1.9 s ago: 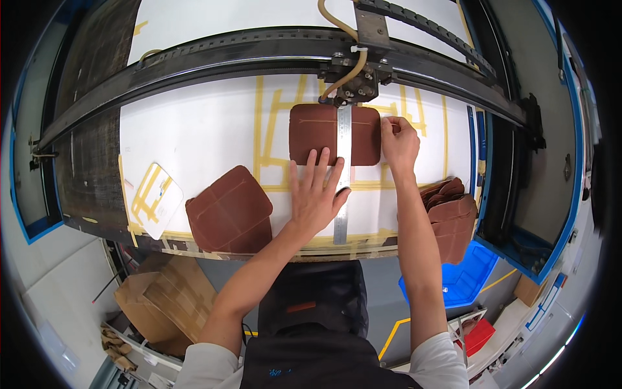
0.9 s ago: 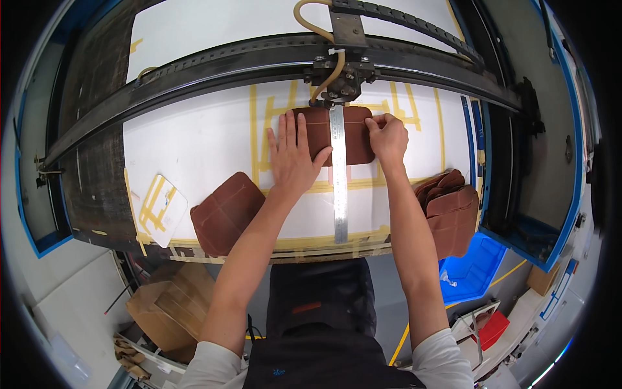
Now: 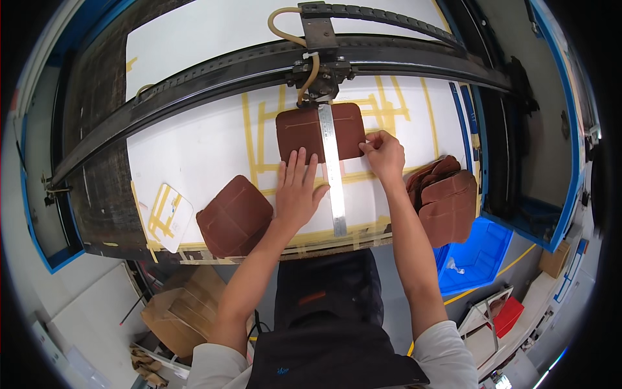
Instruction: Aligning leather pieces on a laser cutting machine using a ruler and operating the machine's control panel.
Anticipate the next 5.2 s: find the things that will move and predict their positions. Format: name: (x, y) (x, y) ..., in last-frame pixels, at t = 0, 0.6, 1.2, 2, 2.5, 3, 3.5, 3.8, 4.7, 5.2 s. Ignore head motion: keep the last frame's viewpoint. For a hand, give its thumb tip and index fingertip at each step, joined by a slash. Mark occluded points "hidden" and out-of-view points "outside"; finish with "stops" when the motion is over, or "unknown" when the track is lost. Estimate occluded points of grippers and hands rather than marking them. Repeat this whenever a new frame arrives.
steel ruler: (333, 170) (333, 170) (333, 170) (332, 170) (329, 166) (383, 165) (383, 178) stops
left hand: (328, 187)/(313, 156) (320, 185)/(301, 158) (338, 192)/(329, 165) (324, 193)/(319, 169) (326, 194)/(321, 169) (337, 237)/(342, 215) (328, 233)/(331, 214) (326, 238)/(328, 220) (259, 250)/(249, 242) (249, 237)/(251, 237)
right hand: (362, 145)/(370, 142) (362, 146)/(367, 149) (362, 145)/(366, 148) (329, 208)/(346, 191) (331, 206)/(339, 205) (376, 209)/(384, 203) (570, 220)/(569, 215) (565, 202)/(564, 200) (306, 239)/(305, 231) (270, 196)/(276, 202)

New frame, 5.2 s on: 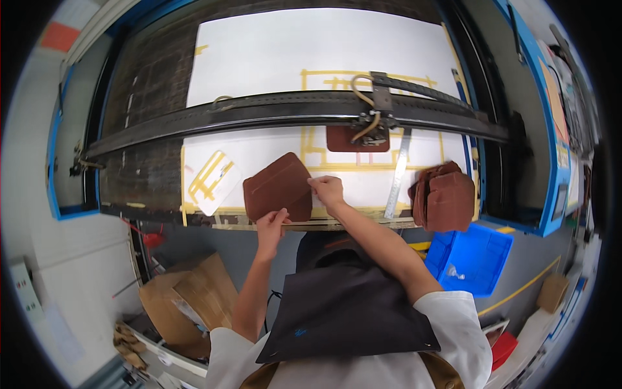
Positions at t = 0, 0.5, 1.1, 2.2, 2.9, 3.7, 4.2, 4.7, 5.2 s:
brown leather piece: (450, 201) (450, 201) (450, 201) (444, 204) (450, 208) (379, 230) (353, 205) stops
left hand: (284, 211)/(285, 214) (258, 206)/(261, 205) (257, 212)/(262, 223) (328, 219)/(316, 228) (335, 222)/(324, 231) (349, 231)/(357, 211) (335, 201)/(335, 200) stops
right hand: (308, 180)/(310, 187) (297, 212)/(302, 217) (303, 213)/(308, 215) (468, 214)/(470, 213) (472, 216)/(472, 220) (417, 232)/(417, 227) (378, 209)/(383, 213) stops

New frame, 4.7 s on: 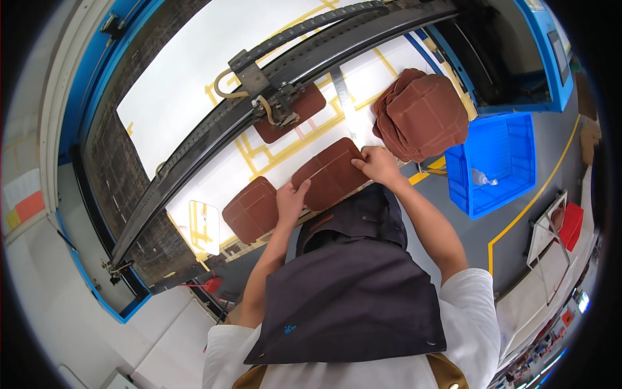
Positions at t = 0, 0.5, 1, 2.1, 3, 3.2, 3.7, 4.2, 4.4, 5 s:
brown leather piece: (289, 113) (289, 113) (289, 113) (282, 126) (253, 196) stops
brown leather piece: (330, 174) (332, 174) (334, 173) (338, 169) (294, 127) (296, 113) (296, 111) (296, 110) (293, 111) (288, 111)
left hand: (307, 180)/(308, 179) (309, 179)/(310, 180) (294, 163)/(287, 163) (269, 135)/(267, 130) (272, 143)/(262, 133) (268, 127)/(258, 119) (270, 126)/(257, 118) (299, 131)/(293, 115) (300, 131)/(274, 109) (299, 123)/(283, 104)
right hand: (353, 163)/(366, 164) (355, 162)/(368, 165) (357, 161)/(371, 163) (364, 156)/(369, 152) (322, 108)/(324, 107) (324, 95)/(328, 94) (332, 100)/(332, 93) (332, 100)/(331, 92) (331, 100)/(330, 91) (312, 96)/(300, 80)

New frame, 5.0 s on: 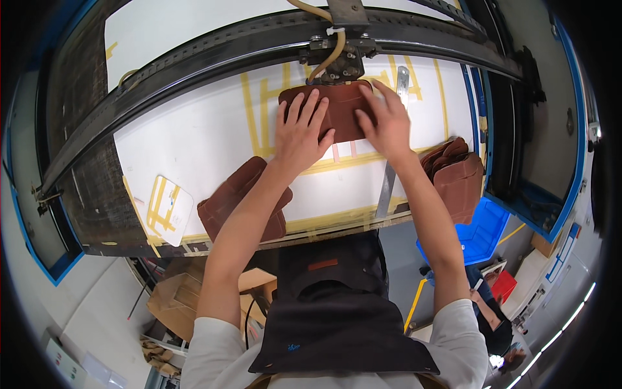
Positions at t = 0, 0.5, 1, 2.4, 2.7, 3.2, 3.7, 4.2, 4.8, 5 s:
left hand: (330, 131)/(325, 102) (332, 132)/(327, 101) (333, 131)/(328, 101) (335, 132)/(325, 99) (327, 144)/(319, 117) (335, 158)/(334, 131) (337, 160)/(343, 137) (323, 135)/(300, 104) (324, 126)/(296, 94) (321, 125)/(292, 95)
right hand: (363, 111)/(363, 88) (349, 97)/(364, 78) (349, 82)/(358, 77) (355, 152)/(360, 132) (360, 151)/(369, 128) (354, 155)/(369, 128) (348, 164)/(359, 138) (355, 161)/(363, 137) (355, 162)/(363, 137) unknown

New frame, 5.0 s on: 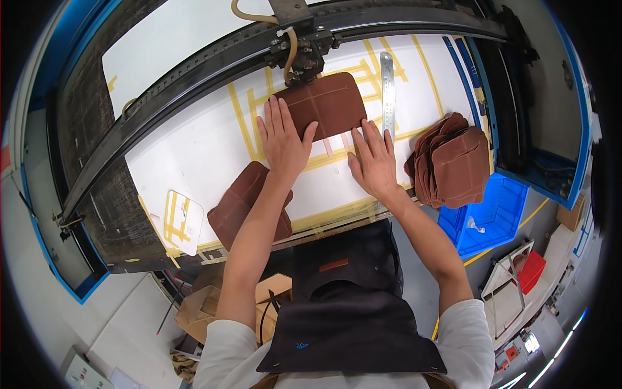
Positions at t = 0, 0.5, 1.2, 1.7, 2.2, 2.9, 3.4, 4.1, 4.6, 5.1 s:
steel ruler: (389, 125) (389, 125) (389, 125) (389, 125) (387, 129) (338, 131) (334, 140) stops
left hand: (313, 124)/(280, 100) (308, 123)/(274, 99) (317, 128)/(296, 101) (324, 128)/(313, 102) (311, 144)/(316, 127) (314, 148)/(322, 129) (323, 157)/(337, 138) (324, 149)/(330, 131) (331, 146)/(335, 129) (332, 145)/(333, 125)

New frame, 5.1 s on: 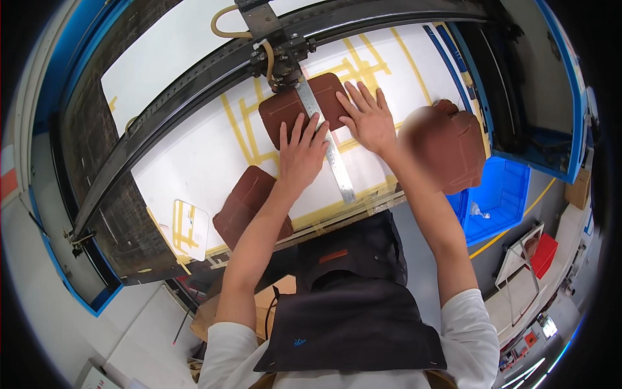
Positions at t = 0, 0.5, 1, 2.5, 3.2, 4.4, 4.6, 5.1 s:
left hand: (325, 144)/(324, 125) (307, 159)/(288, 138) (308, 142)/(287, 120) (346, 156)/(326, 130) (354, 159)/(333, 138) unknown
right hand: (341, 118)/(338, 93) (344, 118)/(348, 89) (335, 109)/(334, 83) (344, 113)/(331, 94) (360, 103)/(351, 83) (352, 125)/(347, 104) (348, 141)/(347, 116) (334, 122)/(331, 97)

